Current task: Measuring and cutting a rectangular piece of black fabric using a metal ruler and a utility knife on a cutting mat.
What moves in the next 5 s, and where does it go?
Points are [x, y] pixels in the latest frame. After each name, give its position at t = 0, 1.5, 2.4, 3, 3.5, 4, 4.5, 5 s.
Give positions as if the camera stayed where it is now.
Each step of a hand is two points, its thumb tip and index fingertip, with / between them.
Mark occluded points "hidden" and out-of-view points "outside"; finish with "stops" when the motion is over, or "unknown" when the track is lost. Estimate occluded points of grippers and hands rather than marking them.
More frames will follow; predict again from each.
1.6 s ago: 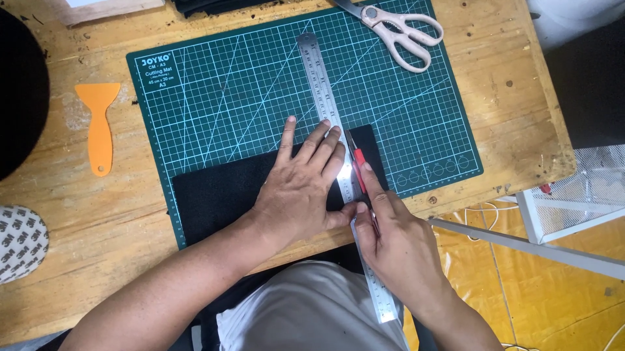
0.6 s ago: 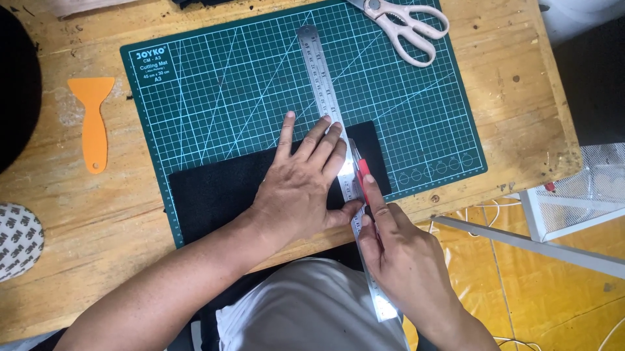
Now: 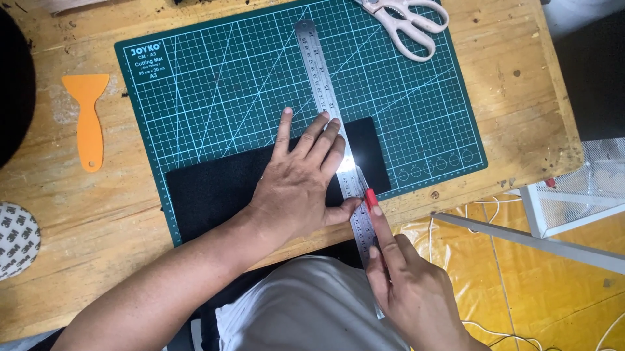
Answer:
red utility knife: [374, 209] [391, 244] [363, 163] [364, 165] [372, 193] [368, 167] stops
right hand: [372, 255]/[375, 211] [398, 293]/[404, 249] [361, 208]/[365, 161] [361, 210]/[362, 162] [370, 242]/[371, 194] [368, 211]/[370, 165] [363, 208]/[366, 161] [361, 214]/[362, 165]

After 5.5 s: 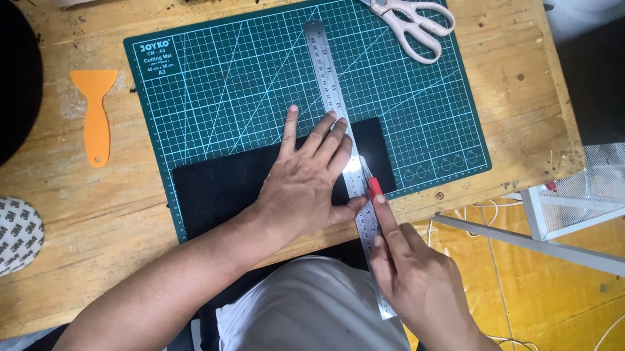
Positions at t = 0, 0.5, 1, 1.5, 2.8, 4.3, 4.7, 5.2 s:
red utility knife: [378, 196] [379, 170] [368, 163] [368, 163] [389, 240] [481, 82] stops
small black fabric strip: hidden hidden hidden hidden [373, 158] [387, 146] [397, 137] [410, 114]
right hand: [377, 245]/[377, 199] [377, 217]/[384, 170] [368, 206]/[372, 160] [362, 211]/[366, 163] [390, 285]/[392, 245] [373, 157]/[380, 101] [390, 134]/[412, 96] [404, 119]/[419, 82]

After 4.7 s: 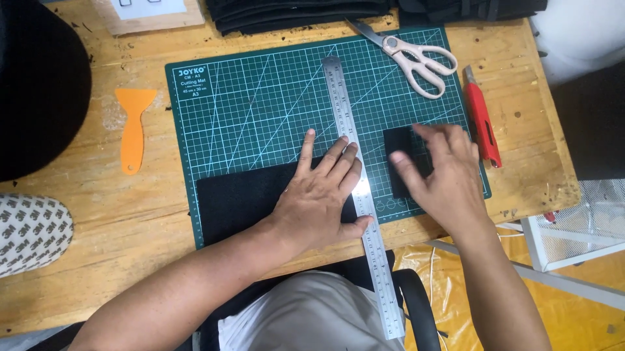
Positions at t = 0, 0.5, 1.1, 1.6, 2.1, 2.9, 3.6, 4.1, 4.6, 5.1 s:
small black fabric strip: [402, 162] [414, 142] [383, 131] [353, 120] [359, 125] [363, 150] [451, 28] hidden hidden hidden
left hand: [373, 221]/[361, 158] [379, 211]/[359, 160] [375, 199]/[376, 178] [364, 180]/[365, 177] [332, 155]/[332, 161] [348, 162]/[355, 161] [349, 171]/[354, 166] [353, 175]/[356, 169] [343, 162]/[350, 145] [305, 224]/[292, 158]
right hand: [396, 159]/[416, 126] [410, 146]/[424, 115] [394, 133]/[389, 125] [363, 121]/[357, 114] [369, 123]/[372, 100] [355, 162]/[353, 148] [464, 19]/[468, 16] outside [516, 10]/[506, 31] [359, 228]/[376, 175]

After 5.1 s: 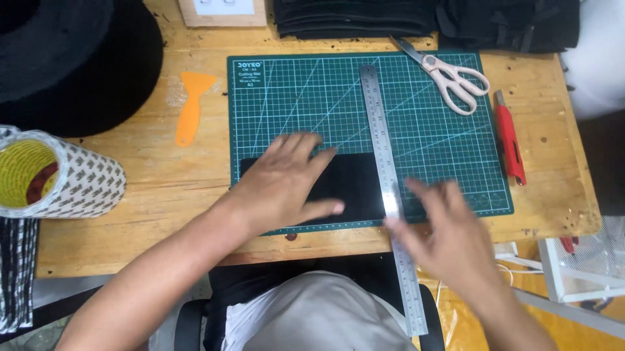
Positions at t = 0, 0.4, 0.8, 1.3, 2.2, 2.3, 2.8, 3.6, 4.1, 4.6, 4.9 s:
metal ruler: [392, 199] [400, 197] [443, 171] [432, 150] stops
large black fabric rectangle: [312, 189] [315, 187] [322, 182] [329, 152] [313, 92] [313, 92] [317, 82] [288, 106] [316, 166] [303, 160] [302, 161]
left hand: [341, 210]/[335, 150] [323, 227]/[326, 162] [318, 219]/[333, 152] [303, 155]/[324, 97] [229, 66]/[230, 55] [226, 63]/[230, 52] [249, 86]/[250, 65] [218, 57]/[219, 47] [273, 106]/[281, 87] [261, 99]/[270, 88] [268, 101]/[278, 89]
right hand: [390, 220]/[408, 176] [406, 253]/[409, 216] [458, 207]/[451, 177] [373, 149]/[371, 144] [381, 72]/[387, 66] [382, 72]/[390, 66] [386, 66]/[395, 58] [364, 112]/[364, 135] [325, 129]/[326, 120] [322, 120]/[333, 108] [334, 105]/[343, 101]

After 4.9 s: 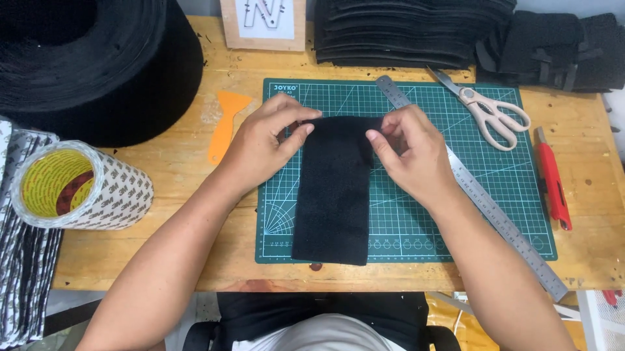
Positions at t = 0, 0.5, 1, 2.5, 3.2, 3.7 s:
left hand: [308, 126]/[320, 115] [314, 128]/[326, 116] [311, 135]/[318, 103] [298, 118]/[300, 114] [289, 113]/[283, 114] [295, 115]/[282, 119]
right hand: [372, 133]/[382, 131] [377, 126]/[379, 123] [386, 124]/[383, 115] [392, 112]/[380, 98] [382, 120]/[376, 109] [383, 124]/[379, 108]

